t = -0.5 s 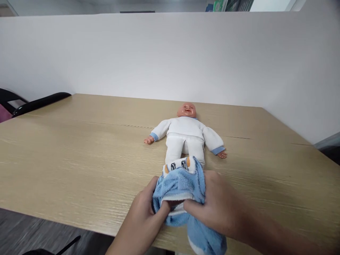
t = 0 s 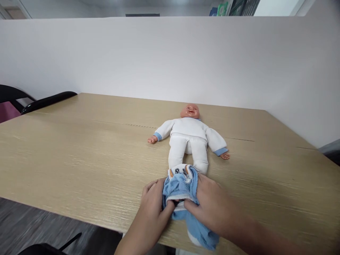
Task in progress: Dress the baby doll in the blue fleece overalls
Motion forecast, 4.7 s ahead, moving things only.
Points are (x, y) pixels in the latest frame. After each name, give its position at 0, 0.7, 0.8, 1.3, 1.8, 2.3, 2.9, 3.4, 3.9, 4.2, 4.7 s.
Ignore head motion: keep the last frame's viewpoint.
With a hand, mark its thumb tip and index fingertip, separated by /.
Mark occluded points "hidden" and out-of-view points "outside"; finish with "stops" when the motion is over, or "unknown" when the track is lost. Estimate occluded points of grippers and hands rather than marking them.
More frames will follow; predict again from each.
blue fleece overalls: (184, 193) (189, 176) (189, 172) (196, 176) (202, 180) (206, 181) (213, 183) (212, 188) (212, 181) (211, 176) (208, 174)
left hand: (172, 197)/(176, 192) (169, 172)/(170, 170) (170, 171)/(170, 168) (179, 166)/(175, 148) (204, 173)/(206, 168) (201, 178)/(200, 168) (204, 179)/(198, 169) (205, 182)/(200, 175) (204, 187)/(209, 185) (200, 185)/(206, 182) (208, 169)/(211, 170)
right hand: (188, 197)/(177, 181) (191, 184)/(186, 175) (193, 182)/(188, 167) (211, 171)/(203, 162) (215, 167)/(205, 164) (221, 178)/(210, 177) (229, 179)/(215, 175) (243, 209)/(206, 188) (222, 173)/(209, 173) (246, 196)/(220, 193) (222, 170)/(215, 164)

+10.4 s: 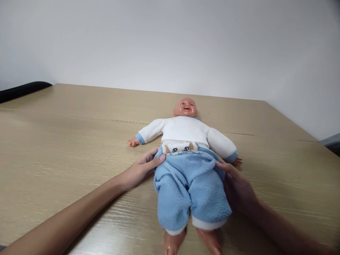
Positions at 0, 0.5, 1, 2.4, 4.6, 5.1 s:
blue fleece overalls: (190, 178) (186, 173) (187, 168) (187, 173) (187, 169) (188, 171)
left hand: (165, 156)/(173, 148) (170, 138)/(169, 139) (169, 131)/(168, 138) (161, 150)/(159, 149) (161, 140)/(165, 144) (162, 140)/(163, 145)
right hand: (214, 161)/(205, 154) (206, 151)/(207, 153) (209, 135)/(203, 141) (209, 160)/(209, 151) unknown

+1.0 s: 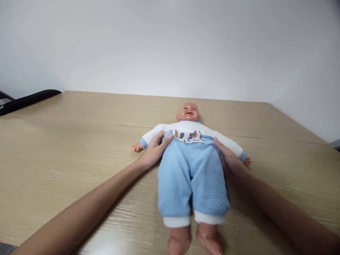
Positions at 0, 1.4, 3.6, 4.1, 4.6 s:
blue fleece overalls: (191, 171) (191, 176) (192, 172) (193, 175) (189, 181)
left hand: (173, 135)/(172, 141) (165, 153)/(164, 152) (165, 143)/(170, 147) (166, 144)/(167, 148) (165, 141)/(166, 143)
right hand: (213, 138)/(207, 144) (214, 164)/(213, 154) unknown

